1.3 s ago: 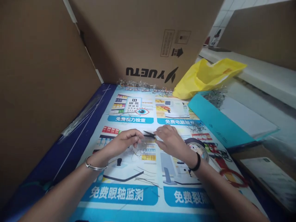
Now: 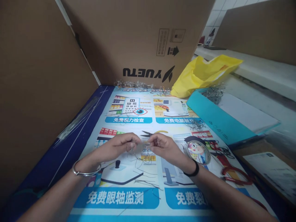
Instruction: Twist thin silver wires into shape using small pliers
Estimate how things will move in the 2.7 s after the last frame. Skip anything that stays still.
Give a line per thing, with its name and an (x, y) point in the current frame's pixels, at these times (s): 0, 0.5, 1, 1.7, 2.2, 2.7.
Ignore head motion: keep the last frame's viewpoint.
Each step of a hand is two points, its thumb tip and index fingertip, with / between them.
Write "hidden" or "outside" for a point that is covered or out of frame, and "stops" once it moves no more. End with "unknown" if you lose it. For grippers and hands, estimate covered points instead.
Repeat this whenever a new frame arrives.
silver wire ornament with small beads: (143, 152) (141, 159) (141, 159) (141, 159) (140, 161) (142, 161)
left hand: (136, 144)/(140, 146) (130, 153)/(135, 160) (132, 149)/(137, 151) (135, 150)/(139, 150) (138, 150)/(141, 150) (140, 147)/(141, 149)
right hand: (150, 149)/(149, 143) (149, 157)/(141, 152) (149, 154)/(149, 153) (147, 159)/(141, 141) (145, 158)/(138, 149) (146, 149)/(143, 153)

